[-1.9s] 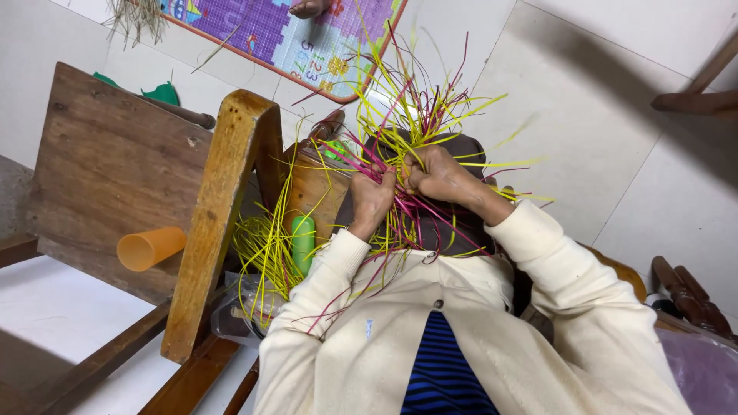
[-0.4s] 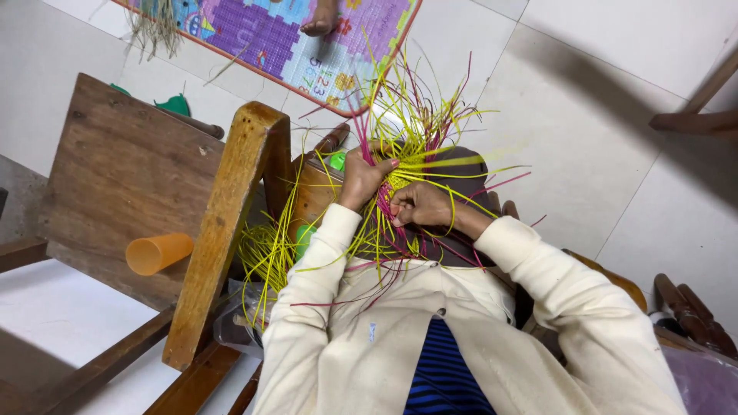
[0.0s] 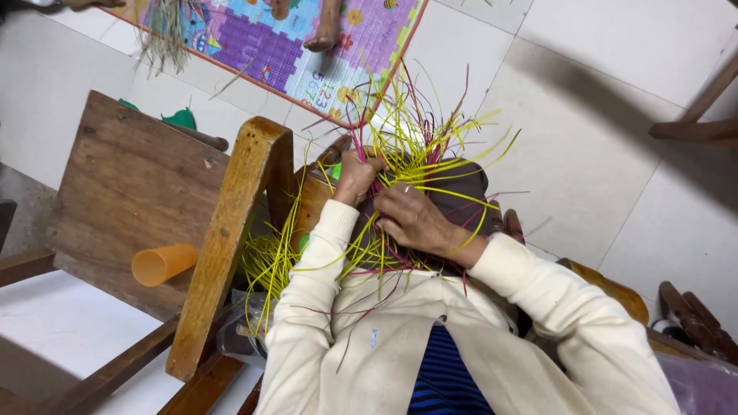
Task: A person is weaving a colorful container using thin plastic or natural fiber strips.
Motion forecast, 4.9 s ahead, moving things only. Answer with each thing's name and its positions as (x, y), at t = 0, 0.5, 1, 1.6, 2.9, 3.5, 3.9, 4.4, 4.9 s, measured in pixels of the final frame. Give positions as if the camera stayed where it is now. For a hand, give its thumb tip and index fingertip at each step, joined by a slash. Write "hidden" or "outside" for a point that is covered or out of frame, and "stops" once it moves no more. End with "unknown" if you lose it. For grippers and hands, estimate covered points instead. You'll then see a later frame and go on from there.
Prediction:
yellow and pink woven container with loose strips: (393, 188) (400, 190) (396, 201) (396, 207) (399, 199) (393, 213) (397, 209) stops
left hand: (383, 160)/(384, 158) (342, 111)/(340, 108) (349, 182)/(325, 168) (375, 216)/(379, 213) (386, 215)/(388, 214) (385, 208)/(390, 209) (386, 212)/(393, 216) (387, 210)/(389, 215) (386, 214)/(391, 207)
right hand: (376, 220)/(371, 207) (385, 221)/(381, 196) (396, 214)/(396, 183) (394, 200)/(392, 191) (399, 219)/(399, 225) (378, 193)/(378, 206) (388, 210)/(385, 200) (382, 204)/(384, 204) (387, 208)/(389, 210)

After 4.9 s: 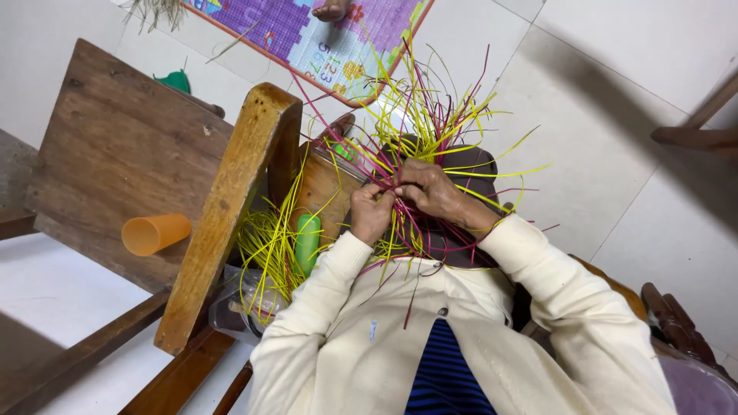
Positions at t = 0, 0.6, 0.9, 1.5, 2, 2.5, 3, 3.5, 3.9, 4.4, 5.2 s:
left hand: (391, 195)/(397, 188) (391, 186)/(396, 187) (395, 189)/(401, 191) (395, 190)/(404, 190) (393, 186)/(395, 193) (395, 188)/(401, 186) (396, 189)/(402, 195) (398, 187)/(400, 192) (403, 184)/(409, 183) (404, 186)/(404, 197) (401, 180)/(398, 199)
right hand: (396, 187)/(397, 190) (381, 172)/(382, 175) (396, 183)/(399, 184) (419, 205)/(422, 209) (372, 189)/(365, 194) (409, 191)/(407, 193) (423, 193)/(423, 198) (391, 171)/(386, 178) (407, 182)/(405, 175) (405, 175)/(405, 176) (415, 203)/(423, 191)

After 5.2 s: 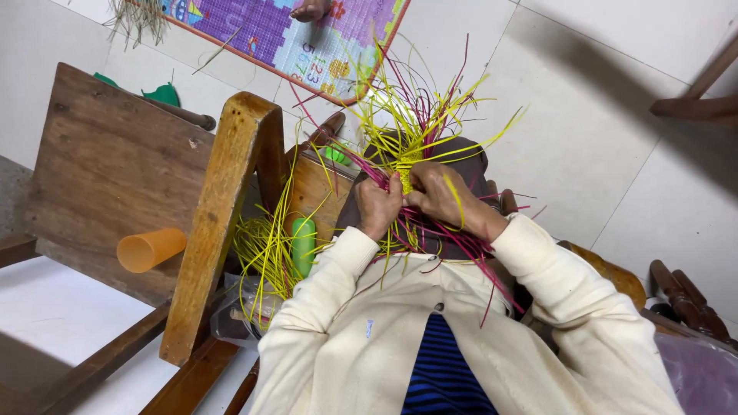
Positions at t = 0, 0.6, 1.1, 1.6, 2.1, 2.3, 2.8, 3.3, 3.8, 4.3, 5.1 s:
left hand: (393, 176)/(392, 195) (381, 192)/(384, 191) (387, 185)/(391, 188) (396, 171)/(394, 173) (397, 170)/(396, 174) (397, 171)/(396, 174) (396, 171)/(395, 177) (400, 173)/(398, 173) (397, 179)/(398, 176) (400, 167)/(390, 180) (392, 178)/(389, 186)
right hand: (408, 198)/(415, 185) (409, 209)/(409, 185) (412, 211)/(401, 197) (413, 208)/(408, 200) (406, 163)/(402, 159) (405, 165)/(400, 162) (406, 169)/(400, 163) (405, 171)/(399, 166) (401, 176)/(398, 171) (347, 283)/(347, 289) (380, 145)/(376, 151)

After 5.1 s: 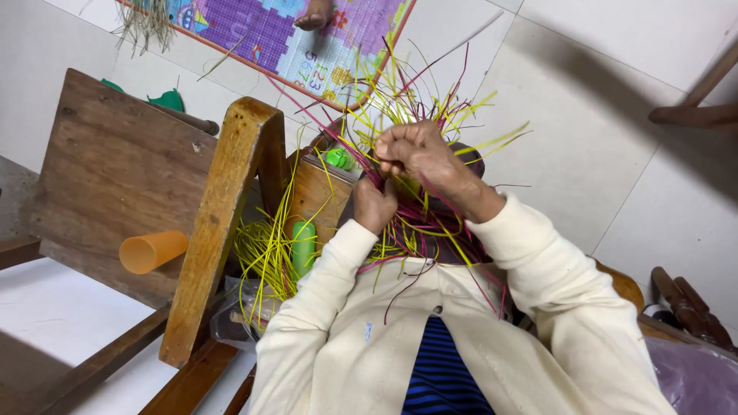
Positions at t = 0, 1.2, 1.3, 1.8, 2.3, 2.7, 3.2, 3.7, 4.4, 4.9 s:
left hand: (392, 181)/(389, 188) (392, 176)/(391, 190) (389, 178)/(388, 191) (388, 181)/(391, 187) (397, 179)/(395, 185) (395, 180)/(393, 185) (398, 179)/(400, 180) (398, 167)/(384, 175) (383, 183)/(387, 193) (381, 181)/(389, 185)
right hand: (379, 147)/(376, 154) (413, 189)/(415, 195) (411, 179)/(411, 188) (381, 163)/(381, 162) (442, 255)/(420, 239) (401, 192)/(402, 178) (401, 180)/(397, 173) (371, 240)/(372, 240) (394, 178)/(385, 169) (396, 174)/(395, 177)

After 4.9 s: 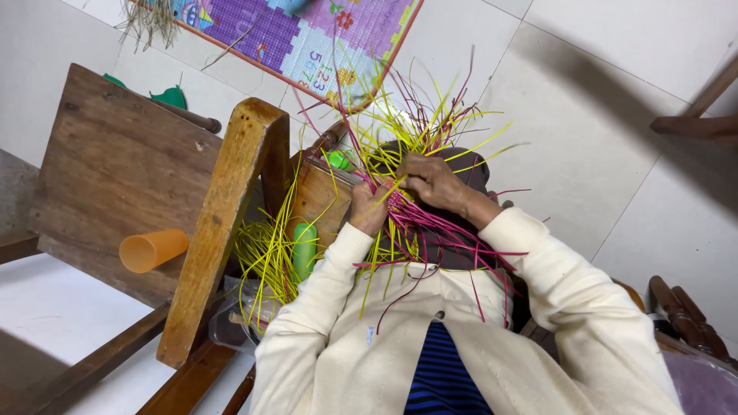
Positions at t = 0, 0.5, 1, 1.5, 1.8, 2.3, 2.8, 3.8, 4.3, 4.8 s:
left hand: (384, 186)/(392, 190) (387, 185)/(393, 191) (388, 186)/(390, 194) (391, 181)/(396, 183) (392, 182)/(395, 182) (399, 181)/(396, 184) (398, 182)/(400, 182) (392, 179)/(393, 184) (390, 183)/(392, 184) (385, 188)/(393, 186)
right hand: (400, 179)/(399, 182) (410, 186)/(397, 190) (398, 162)/(394, 162) (410, 199)/(408, 201) (416, 184)/(421, 180) (404, 156)/(397, 158) (409, 174)/(404, 170) (401, 189)/(406, 187) (411, 185)/(399, 181) (396, 184)/(391, 180)

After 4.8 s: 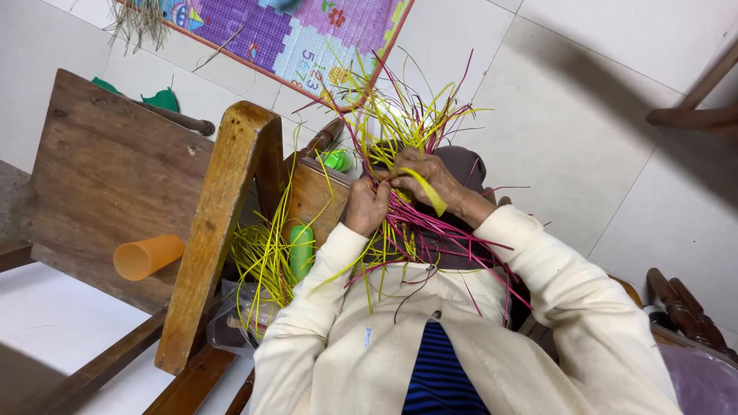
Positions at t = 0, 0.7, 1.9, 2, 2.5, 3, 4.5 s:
left hand: (382, 185)/(390, 183) (389, 183)/(392, 182) (390, 180)/(393, 181) (398, 180)/(395, 188) (392, 178)/(386, 189) stops
right hand: (392, 181)/(387, 178) (400, 166)/(397, 164) (412, 178)/(408, 178) (406, 168)/(410, 171) (399, 160)/(395, 158) (402, 166)/(398, 163) (413, 196)/(418, 199)

